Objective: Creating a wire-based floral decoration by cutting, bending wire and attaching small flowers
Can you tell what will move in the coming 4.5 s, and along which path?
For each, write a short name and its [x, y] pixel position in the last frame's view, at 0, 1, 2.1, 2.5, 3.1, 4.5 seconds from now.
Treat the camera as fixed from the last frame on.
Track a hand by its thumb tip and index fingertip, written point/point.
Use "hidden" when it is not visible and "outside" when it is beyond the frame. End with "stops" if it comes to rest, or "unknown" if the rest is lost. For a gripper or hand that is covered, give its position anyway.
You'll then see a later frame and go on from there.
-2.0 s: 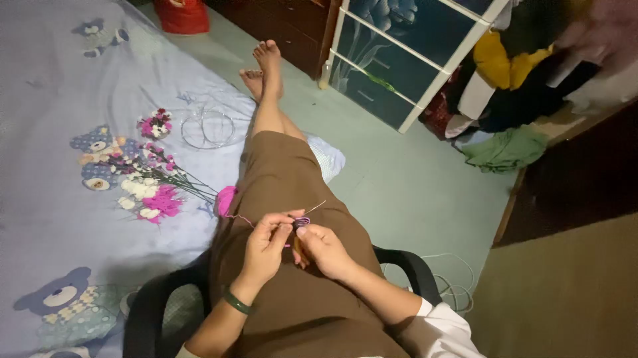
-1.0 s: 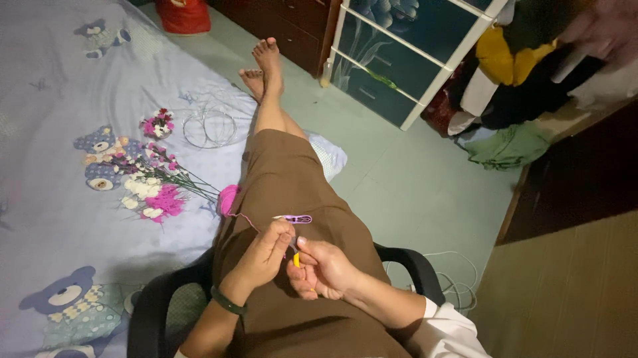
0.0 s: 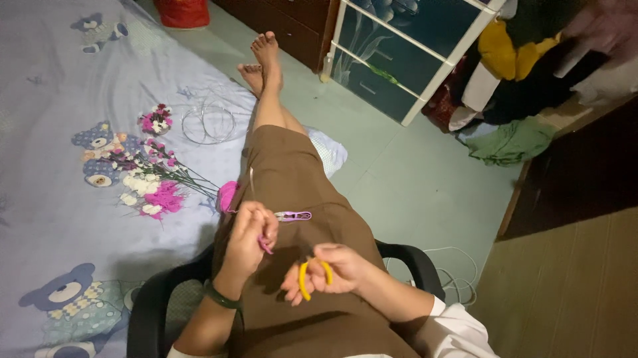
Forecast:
yellow-handled wire cutters: [313, 271] [365, 207] [275, 240] [288, 238] [290, 193] [292, 214]
short piece of thin wire: [252, 187] [303, 232] [307, 229] [307, 229] hidden hidden
length of pink yarn: [264, 245] [245, 215] [253, 242] [245, 243] [255, 222] hidden
left hand: [257, 213]/[265, 217] [282, 242]/[295, 228] [199, 220]/[241, 198] [219, 211]/[245, 209] [175, 174]/[173, 170] [195, 140]/[190, 136]
right hand: [322, 245]/[302, 276] [377, 196]/[374, 223] [256, 251]/[261, 254] [272, 246]/[278, 255] [278, 200]/[271, 202] [235, 52]/[249, 29]

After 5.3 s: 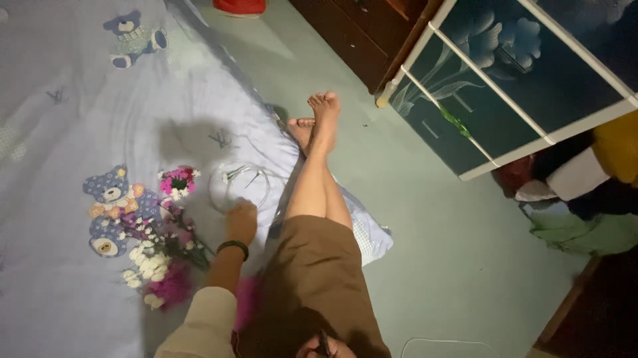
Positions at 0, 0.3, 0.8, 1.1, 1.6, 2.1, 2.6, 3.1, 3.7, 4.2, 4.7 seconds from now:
yellow-handled wire cutters: [324, 344] [325, 326] [329, 304] [331, 308] [324, 312] [332, 310] [333, 308] [331, 305] [331, 307] [324, 309] [332, 314]
left hand: [253, 208]/[251, 204] [226, 186]/[218, 174] [237, 177]/[231, 175] [231, 180]/[226, 179] [169, 181]/[165, 181] [188, 176]/[180, 157] [259, 185]/[252, 185] [235, 199]/[234, 197] [178, 183]/[171, 181] [224, 198]/[212, 197] [229, 193]/[231, 192]
right hand: [289, 119]/[315, 93] [302, 112]/[334, 94] [303, 108]/[335, 91] [324, 103]/[328, 98] [330, 104]/[322, 102] [309, 112]/[327, 97] [312, 108]/[330, 96] [301, 111]/[329, 92] [308, 110]/[325, 95] [304, 106]/[310, 106] [310, 261]/[311, 255]

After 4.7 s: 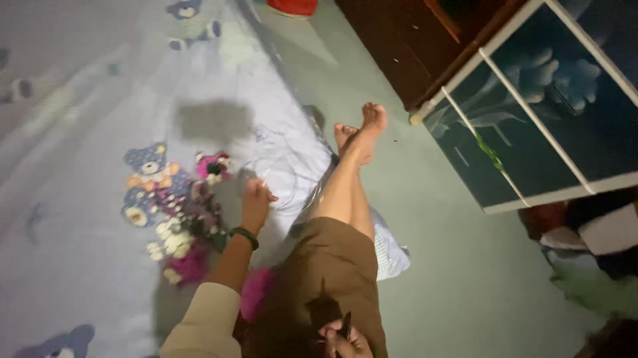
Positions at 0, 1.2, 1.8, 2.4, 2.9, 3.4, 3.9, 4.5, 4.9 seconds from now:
yellow-handled wire cutters: [345, 327] outside outside outside outside outside outside outside outside
large silver wire coil: [269, 183] [108, 320] outside outside stops
left hand: [263, 186]/[264, 186] [132, 337]/[137, 330] outside/[123, 355] outside outside outside outside outside outside
right hand: [331, 269]/[333, 263] outside outside outside outside outside outside outside outside

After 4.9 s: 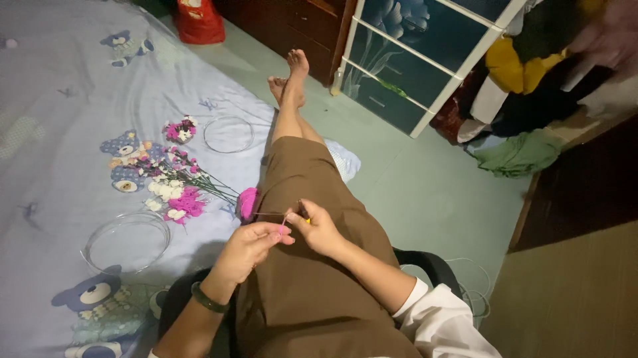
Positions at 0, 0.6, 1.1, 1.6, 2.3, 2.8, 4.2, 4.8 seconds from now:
yellow-handled wire cutters: [304, 213] [289, 223] [284, 245] [291, 230] [291, 224] [303, 207] [305, 208] [308, 202]
length of pink yarn: [282, 231] [274, 223] [255, 216] [262, 217] [252, 210] [275, 231] [275, 230] [270, 226]
left hand: [274, 235]/[284, 234] [266, 224]/[270, 217] [248, 217]/[256, 208] [254, 224]/[266, 217] [245, 217]/[256, 208] [266, 232]/[277, 231] [267, 234]/[278, 231] [268, 228]/[269, 225]
right hand: [288, 216]/[292, 216] [284, 233]/[282, 224] [271, 252]/[272, 248] [277, 237]/[277, 234] [273, 231]/[272, 230] [282, 214]/[285, 210] [283, 218]/[286, 214] [290, 218]/[292, 209]

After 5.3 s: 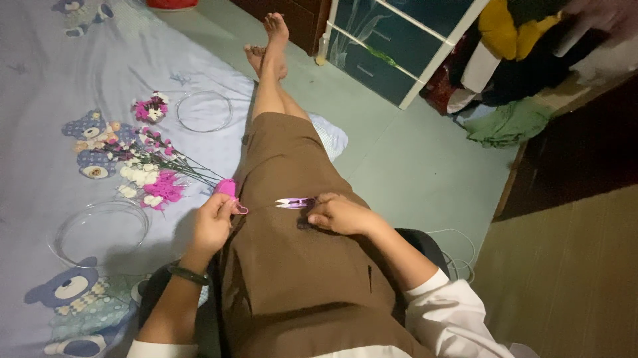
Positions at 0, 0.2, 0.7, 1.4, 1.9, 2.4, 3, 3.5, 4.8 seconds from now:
purple thread snips: [295, 203] [295, 203] [295, 206] [283, 209] [242, 239] [251, 230] [244, 225] [246, 228] [303, 189]
left hand: [232, 201]/[236, 205] [233, 201]/[238, 204] [237, 204]/[242, 204] [242, 209]/[247, 208] [220, 212]/[220, 206] [229, 214]/[231, 209] [232, 217]/[242, 212] [235, 223]/[246, 215] [218, 204]/[226, 208]
right hand: [314, 218]/[312, 213] [308, 196]/[308, 195] [305, 205]/[305, 199] [287, 210]/[281, 208] [250, 205]/[237, 239] [256, 205]/[246, 229] [252, 222]/[254, 223] [251, 227]/[254, 225] [307, 187]/[309, 181]

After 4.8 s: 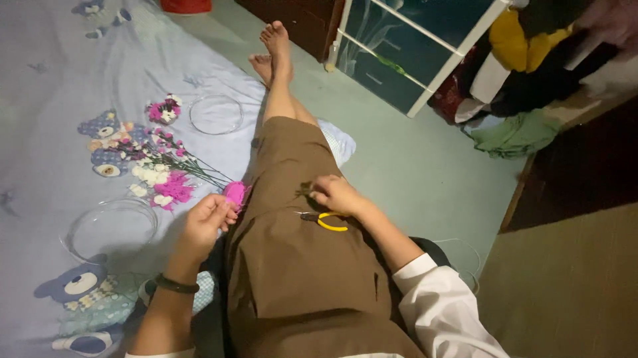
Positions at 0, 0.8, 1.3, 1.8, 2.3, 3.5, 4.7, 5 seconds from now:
short piece of thin wire: [301, 213] [301, 213] [291, 210] [280, 207] [269, 203] [265, 220] stops
length of pink yarn: [235, 204] [237, 203] [242, 207] [245, 207] [251, 213] [252, 211] [258, 214] [261, 216]
left hand: [226, 205]/[233, 209] [232, 206]/[239, 210] [239, 208]/[246, 212] [243, 210]/[250, 213] [242, 212]/[251, 219] [245, 213]/[256, 216] [254, 216]/[261, 219] [257, 218]/[263, 221]
right hand: [314, 191]/[316, 185] [306, 190]/[311, 185] [304, 214]/[304, 211] [310, 207]/[308, 209] [277, 216]/[277, 220] [274, 228]/[274, 232] stops

